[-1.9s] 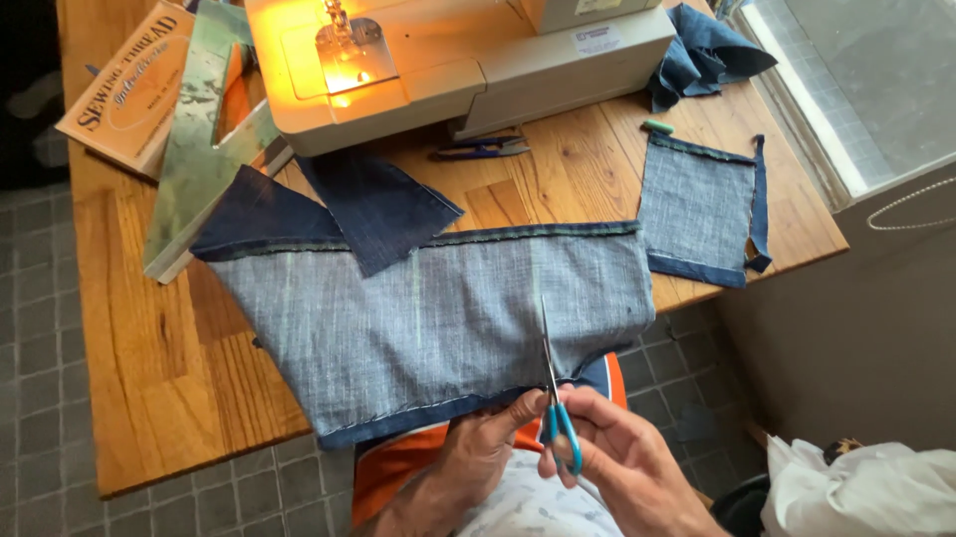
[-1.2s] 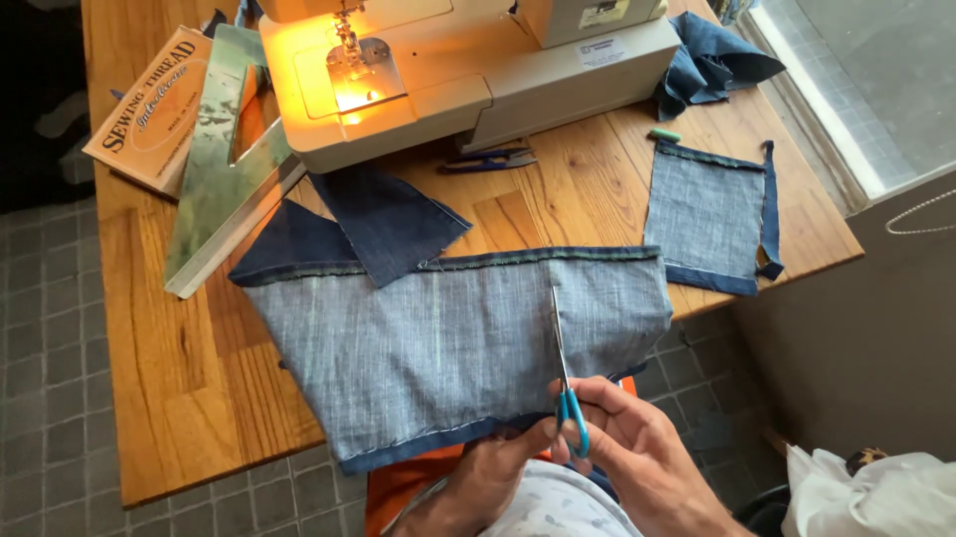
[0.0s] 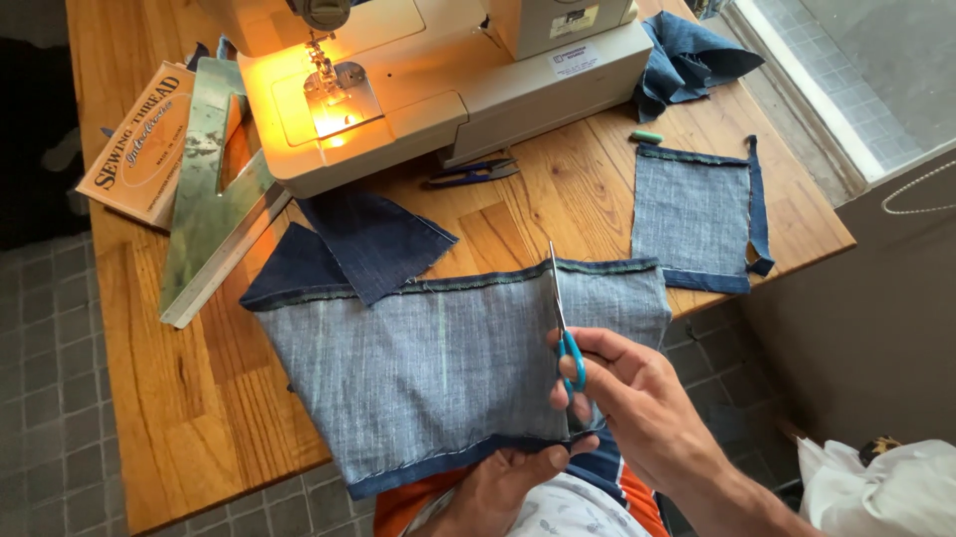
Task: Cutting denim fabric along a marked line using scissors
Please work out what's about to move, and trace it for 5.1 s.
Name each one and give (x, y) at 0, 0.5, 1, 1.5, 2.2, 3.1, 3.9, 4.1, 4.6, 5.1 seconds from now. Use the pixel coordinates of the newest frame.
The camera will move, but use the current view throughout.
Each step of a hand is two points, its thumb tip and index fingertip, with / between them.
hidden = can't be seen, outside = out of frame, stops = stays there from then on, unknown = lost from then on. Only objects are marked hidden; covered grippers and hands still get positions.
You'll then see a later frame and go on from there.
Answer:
scissors with turquoise handles: (565, 331) (564, 308) (555, 287) (586, 201) (541, 263) hidden (557, 508) (556, 511) (550, 496) (550, 490)
large denim piece with chalk lines: (441, 365) (441, 363) (436, 360) (439, 358) (439, 349) (461, 354) stops
small hemmed denim rectangle: hidden hidden hidden (626, 257) (652, 230) stops
left hand: (563, 449)/(564, 395) (562, 446)/(568, 393) (555, 433)/(564, 378) (590, 410)/(606, 395) (372, 421)/(366, 386) (509, 431)/(531, 432) (517, 421)/(537, 419) (518, 415)/(526, 419) (523, 413)/(520, 416) (524, 426)/(536, 415)
right hand: (563, 360)/(546, 342) (565, 333)/(549, 318) (553, 314)/(540, 297) (579, 219)/(571, 208) (549, 288)/(532, 261) unknown

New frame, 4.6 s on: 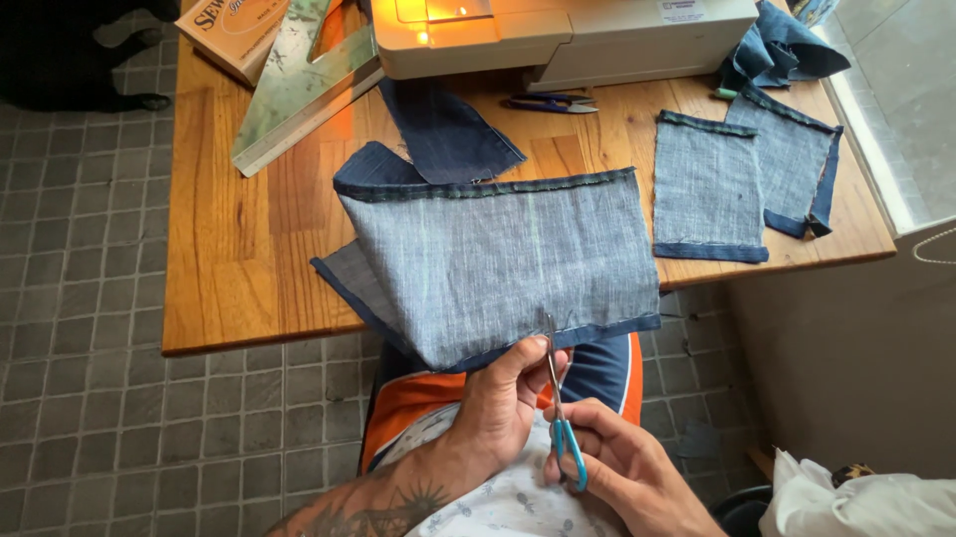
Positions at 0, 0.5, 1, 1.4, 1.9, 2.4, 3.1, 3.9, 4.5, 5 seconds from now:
scissors with turquoise handles: (559, 413) (560, 408) (565, 415) (568, 422) (570, 413) (565, 409) (566, 403) (570, 392) (574, 367) (573, 347)
large denim piece with chalk lines: (494, 268) (494, 273) (495, 275) (497, 272) (497, 271) (493, 276) (502, 282) (507, 289) (500, 284) (499, 291)
left hand: (543, 342)/(539, 345) (543, 352)/(554, 348) (547, 352)/(561, 352) (547, 353)/(547, 356) (556, 354)/(565, 372) (545, 354)/(554, 363) (549, 359)/(569, 379) (560, 375)/(596, 378) (548, 368)/(582, 366) (553, 378)/(560, 416)
right hand: (569, 456)/(547, 418) (569, 449)/(547, 411) (574, 454)/(550, 421) (576, 464)/(556, 427) (574, 454)/(556, 422) (574, 449)/(550, 412) (575, 441)/(549, 409) (587, 439)/(554, 399) (580, 410)/(565, 375) (579, 383)/(559, 354)

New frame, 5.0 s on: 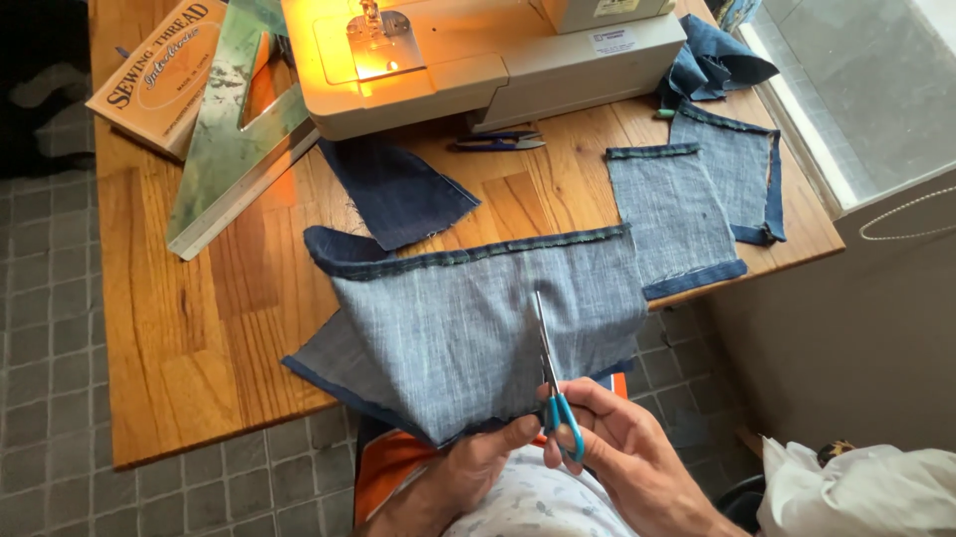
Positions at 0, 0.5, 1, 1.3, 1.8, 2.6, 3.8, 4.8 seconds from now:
scissors with turquoise handles: (553, 386) (555, 359) (551, 333) (551, 314) (539, 269) (564, 175) (514, 255) (560, 272)
large denim piece with chalk lines: (471, 336) (466, 342) (461, 345) (456, 339) (441, 335) (439, 308) (411, 304) (423, 298)
small hemmed denim rectangle: hidden hidden hidden hidden hidden (603, 226) (636, 232) (636, 232)
left hand: (537, 421)/(550, 458) (543, 428)/(556, 428) (540, 425)/(555, 413) (538, 424)/(557, 395) (532, 410)/(560, 390) (542, 366)/(555, 344) (407, 374)/(374, 363) (487, 357)/(511, 357)
right hand: (563, 427)/(540, 394) (568, 395)/(540, 370) (559, 361)/(537, 346) (561, 345)/(539, 325) (542, 298)/(525, 283) (560, 203)/(553, 182) (526, 285)/(508, 257) (555, 308)/(545, 266)

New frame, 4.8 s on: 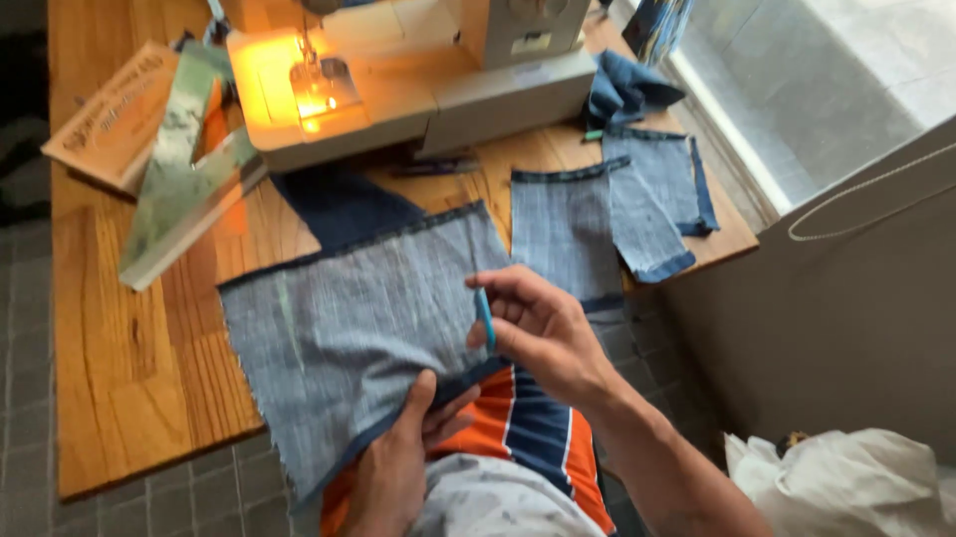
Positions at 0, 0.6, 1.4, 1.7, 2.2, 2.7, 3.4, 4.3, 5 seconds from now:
scissors with turquoise handles: (482, 295) (467, 497) (473, 508) (452, 523) (471, 482) (504, 431) (497, 506) (470, 470) (458, 463)
large denim piece with chalk lines: (366, 331) (364, 343) (378, 345) (373, 343) (381, 344) (382, 342) (372, 330) (377, 336) (377, 336)
left hand: (428, 382)/(456, 381) (405, 394)/(446, 393) (414, 416)/(425, 386) (412, 411)/(429, 409) (400, 414)/(414, 423) (424, 412)/(431, 399) (412, 403)/(435, 388) (434, 397)/(456, 394) (433, 398)/(433, 404)
right hand: (479, 329)/(470, 291) (484, 529)/(457, 487) outside/(463, 516) outside/(443, 533) (483, 521)/(461, 488) (525, 473)/(501, 455) outside/(489, 502) (483, 503)/(463, 483) (463, 500)/(442, 470)

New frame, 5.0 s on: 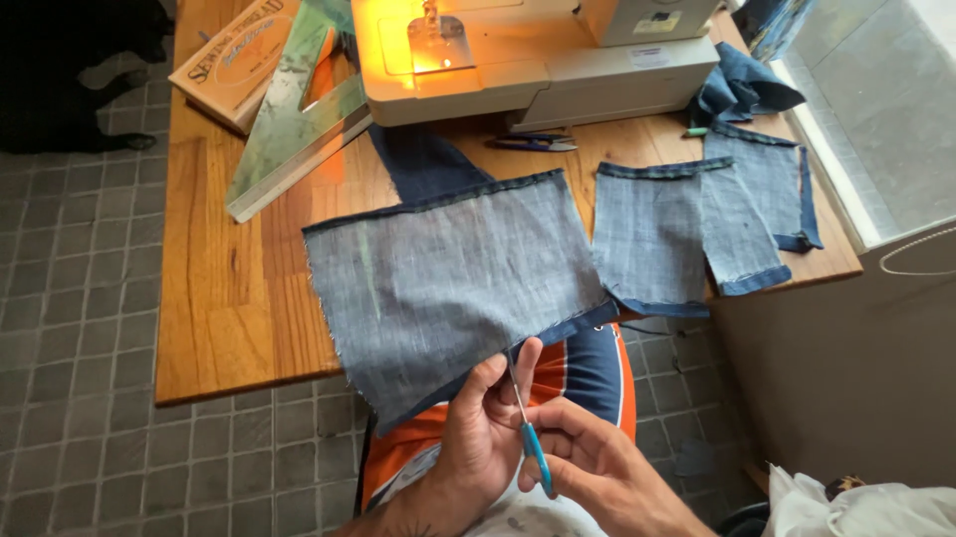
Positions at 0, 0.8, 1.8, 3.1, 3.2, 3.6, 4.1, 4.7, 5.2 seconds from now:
scissors with turquoise handles: (526, 422) (524, 415) (512, 389) (507, 359) (508, 357) (507, 347) (506, 323) (511, 276) (521, 240)
large denim piece with chalk lines: (453, 289) (456, 297) (453, 298) (438, 327) (433, 326) (432, 331) (421, 335) (428, 336) (439, 312)
left hand: (498, 359)/(497, 365) (498, 365)/(506, 360) (506, 386)/(530, 388) (506, 415)/(516, 395) (508, 413)/(523, 398) (497, 426)/(505, 400) (495, 430)/(499, 379) (502, 423)/(513, 367) (508, 395)/(537, 369)
right hand: (529, 458)/(507, 427) (534, 451)/(509, 426) (523, 422)/(494, 398) (507, 394)/(491, 368) (509, 392)/(491, 367) (509, 379)/(490, 361) (506, 347)/(491, 337) (510, 299)/(495, 291) (518, 260)/(506, 249)

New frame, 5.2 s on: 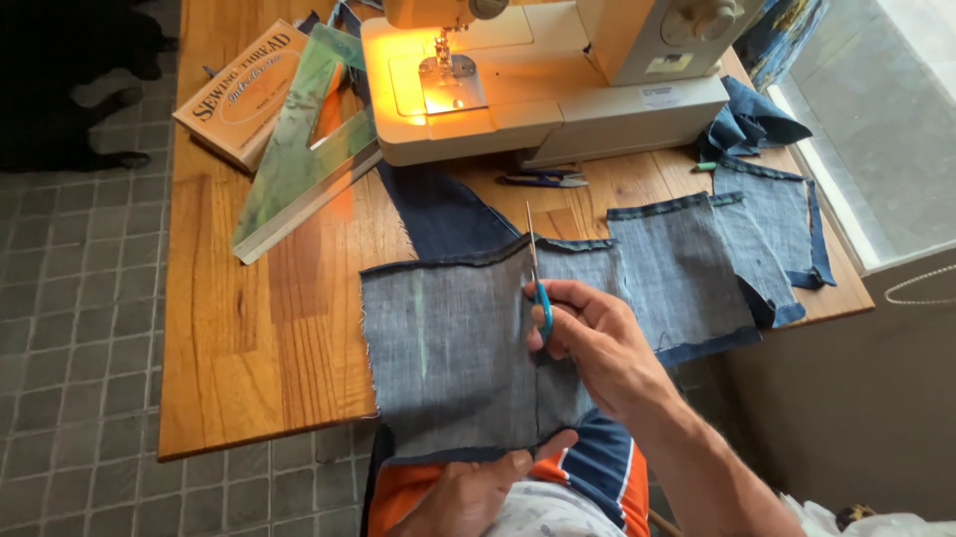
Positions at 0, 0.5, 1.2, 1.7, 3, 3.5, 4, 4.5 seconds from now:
scissors with turquoise handles: (538, 285) (564, 250) (529, 324) (557, 275) (524, 475) (503, 495) (506, 509) (500, 489)
large denim piece with chalk lines: (453, 355) (466, 338) (446, 348) (487, 307) (401, 290) (405, 327) (409, 345) (417, 344)
small hemmed denim rectangle: hidden (597, 306) (628, 294) stops
left hand: (525, 445)/(552, 412) (546, 414)/(535, 356) (399, 426)/(408, 400) (477, 415)/(512, 401) (453, 382)/(451, 373) (439, 454)/(455, 426) (471, 475)/(475, 481) (475, 432)/(496, 460)
right hand: (536, 307)/(521, 292) (564, 272)/(552, 254) (525, 367)/(517, 315) (549, 305)/(547, 270) (539, 506)/(511, 490) (524, 536)/(493, 501) outside/(496, 516) (511, 533)/(479, 493)

